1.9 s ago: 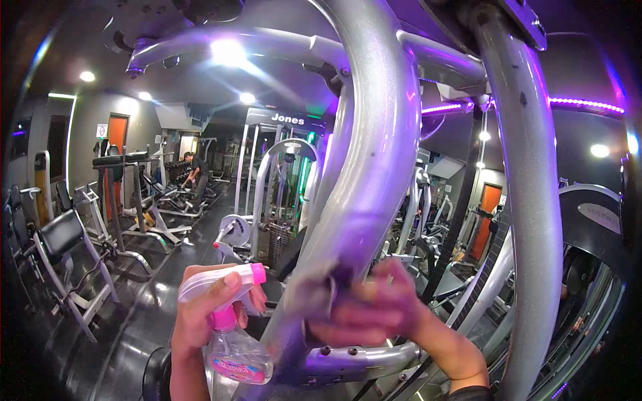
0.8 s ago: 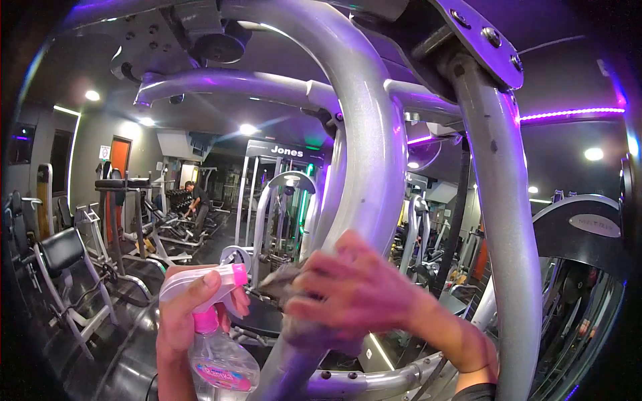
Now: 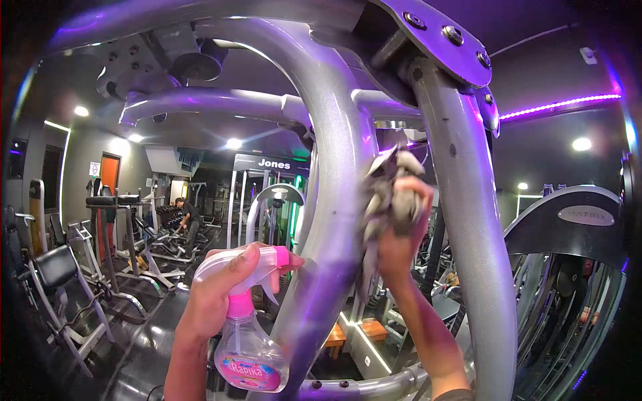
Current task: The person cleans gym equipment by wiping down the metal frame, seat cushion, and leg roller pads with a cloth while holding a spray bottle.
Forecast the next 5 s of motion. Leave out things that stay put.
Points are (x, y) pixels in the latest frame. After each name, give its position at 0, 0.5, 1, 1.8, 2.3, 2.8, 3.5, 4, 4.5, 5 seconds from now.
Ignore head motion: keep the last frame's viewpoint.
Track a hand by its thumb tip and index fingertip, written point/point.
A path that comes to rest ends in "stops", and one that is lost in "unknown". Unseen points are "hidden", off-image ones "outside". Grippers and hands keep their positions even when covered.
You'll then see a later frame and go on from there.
clear spray bottle with pink nozzle: (245, 329) (246, 324) (247, 320) (199, 335) (215, 351) (235, 373) outside outside outside outside
gray cleaning cloth: (386, 200) (376, 250) (367, 228) (300, 242) (337, 279) (390, 189) (335, 336) (312, 391) outside outside
left hand: (248, 239)/(276, 282) (249, 233)/(285, 259) (237, 222)/(277, 257) (189, 248)/(226, 286) (211, 281)/(243, 314) (236, 311)/(260, 335) (234, 351)/(257, 370) (242, 392)/(258, 397) outside outside
right hand: (376, 205)/(373, 196) (372, 240)/(387, 215) (350, 229)/(371, 203) (297, 243)/(293, 213) (322, 285)/(321, 282) (396, 165)/(399, 152) (325, 326)/(345, 303) (309, 399)/(312, 374) outside outside

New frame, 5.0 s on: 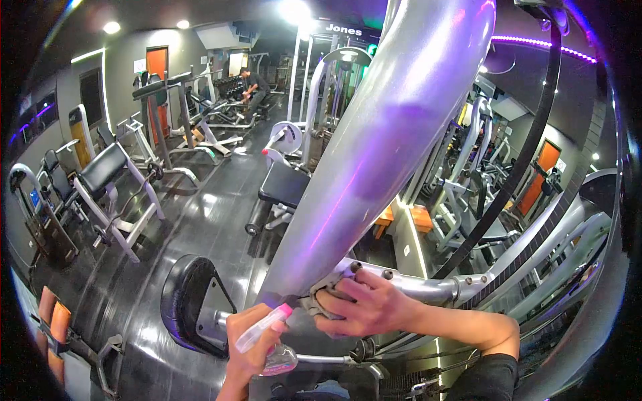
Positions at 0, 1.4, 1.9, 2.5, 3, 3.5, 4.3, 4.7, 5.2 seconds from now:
clear spray bottle with pink nozzle: (270, 344) (302, 335) (303, 333) (304, 334) (305, 334) (304, 333) (305, 330) stops
gray cleaning cloth: (329, 296) (390, 317) (385, 297) (373, 266) (374, 262) (382, 272) (414, 287) (403, 309) (397, 309)
left hand: (283, 320)/(281, 327) (323, 320)/(318, 319) (323, 320)/(317, 320) (323, 320)/(318, 318) (315, 318)/(320, 317) (315, 314)/(319, 316) (319, 314)/(318, 316) (325, 312)/(320, 310) (326, 313)/(321, 308)
right hand: (333, 316)/(322, 312) (395, 314)/(368, 294) (394, 297)/(376, 272) (355, 254)/(348, 243) (334, 255)/(323, 242) (380, 276)/(376, 259) (412, 296)/(407, 275) (392, 314)/(394, 312) (382, 317)/(387, 310)

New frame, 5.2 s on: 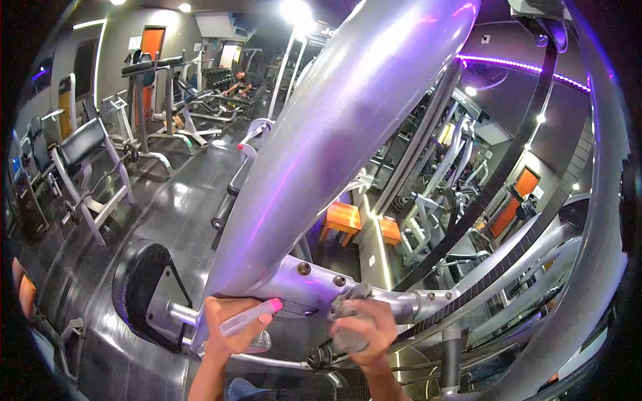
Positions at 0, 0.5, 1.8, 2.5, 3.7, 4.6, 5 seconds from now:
clear spray bottle with pink nozzle: (252, 328) (254, 327) (294, 333) (291, 334) (252, 342) (203, 354) (198, 372)
gray cleaning cloth: (350, 319) (344, 335) (385, 331) (359, 340) (298, 344) (295, 343) (250, 327)
left hand: (272, 314)/(268, 309) (272, 316)/(270, 308) (318, 328)/(315, 318) (314, 330)/(312, 318) (279, 342)/(273, 331) (211, 345)/(215, 342) (200, 358)/(207, 357)
right hand: (333, 325)/(338, 318) (329, 335)/(329, 339) (369, 321)/(387, 324) (385, 328)/(396, 330) (321, 311)/(292, 311) (316, 310)/(289, 306) (252, 310)/(269, 304)

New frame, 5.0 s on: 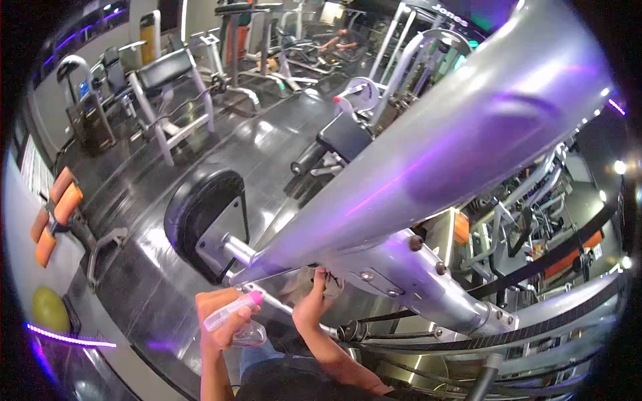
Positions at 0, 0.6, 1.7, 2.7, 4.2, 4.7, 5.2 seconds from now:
clear spray bottle with pink nozzle: (239, 321) (226, 326) (216, 335) (213, 337) (111, 255) (110, 201) (122, 165)
gray cleaning cloth: (309, 284) (308, 281) (265, 294) (275, 297) (158, 240) (157, 196) (167, 176)
left hand: (248, 307)/(254, 306) (230, 309)/(235, 310) (218, 318)/(225, 322) (219, 322)/(222, 325) (115, 238)/(120, 246) (116, 189)/(120, 194) (132, 153)/(132, 161)
right hand: (319, 266)/(337, 264) (313, 262)/(327, 258) (261, 280)/(261, 275) (282, 280)/(279, 278) (158, 236)/(159, 224) (156, 193)/(156, 185) (167, 169)/(173, 167)

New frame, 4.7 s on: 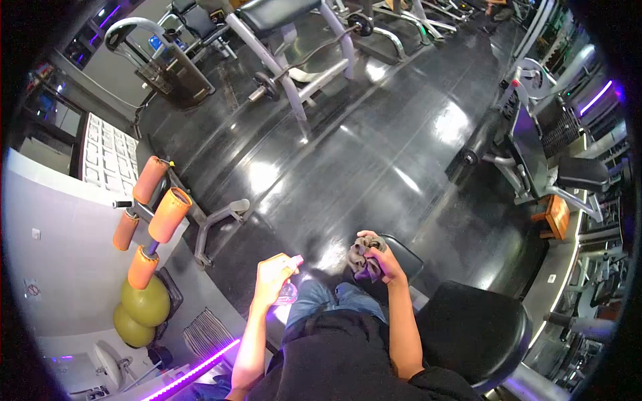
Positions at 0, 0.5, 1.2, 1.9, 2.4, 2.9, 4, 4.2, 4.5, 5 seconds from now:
clear spray bottle with pink nozzle: (287, 284) (279, 191) (282, 109) (353, 82) (395, 101) (470, 137) (524, 157) (520, 153) (516, 149) (514, 159)
gray cleaning cloth: (365, 258) (367, 209) (363, 112) (392, 73) (409, 92) (492, 138) (522, 147) (521, 151) stops
left hand: (294, 262)/(299, 262) (295, 167)/(295, 180) (297, 91)/(298, 100) (346, 69)/(350, 76) (384, 80)/(386, 89) (465, 113)/(466, 125) (516, 140)/(517, 147) (513, 139)/(515, 146) (514, 139)/(513, 144) (514, 153)/(512, 152)
right hand: (364, 253)/(358, 234) (366, 198)/(369, 187) (372, 103)/(365, 101) (388, 65)/(383, 67) (405, 79)/(396, 80) (492, 121)/(483, 126) (520, 136)/(514, 138) (518, 140)/(512, 143) stops

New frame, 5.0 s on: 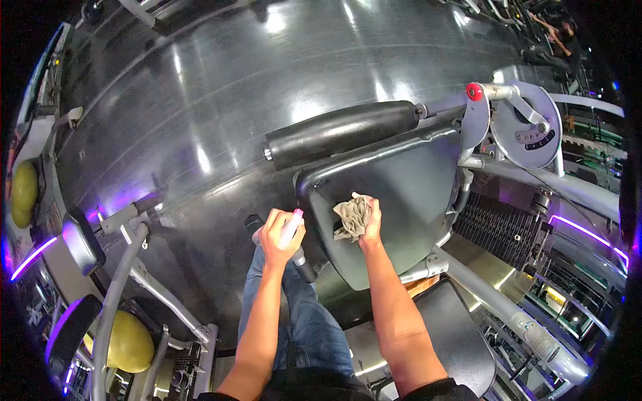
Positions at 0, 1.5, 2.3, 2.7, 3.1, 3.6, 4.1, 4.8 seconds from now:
clear spray bottle with pink nozzle: (283, 232) (282, 232) (282, 231) (283, 233) (287, 232) (292, 226) (290, 217) (301, 216)
gray cleaning cloth: (352, 218) (319, 196) (307, 178) (296, 167) (334, 148) (347, 160) (313, 154) (344, 142)
left hand: (301, 219)/(295, 215) (292, 214)/(283, 215) (293, 215)/(283, 214) (294, 216)/(285, 215) (301, 217)/(290, 215) (339, 227)/(333, 222) (356, 203)/(337, 199) (356, 179)/(342, 198)
right hand: (368, 195)/(353, 192) (313, 210)/(307, 186) (294, 187)/(285, 175) (297, 180)/(290, 164) (330, 158)/(332, 139) (348, 169)/(339, 149) (306, 166)/(304, 152) (334, 153)/(337, 141)

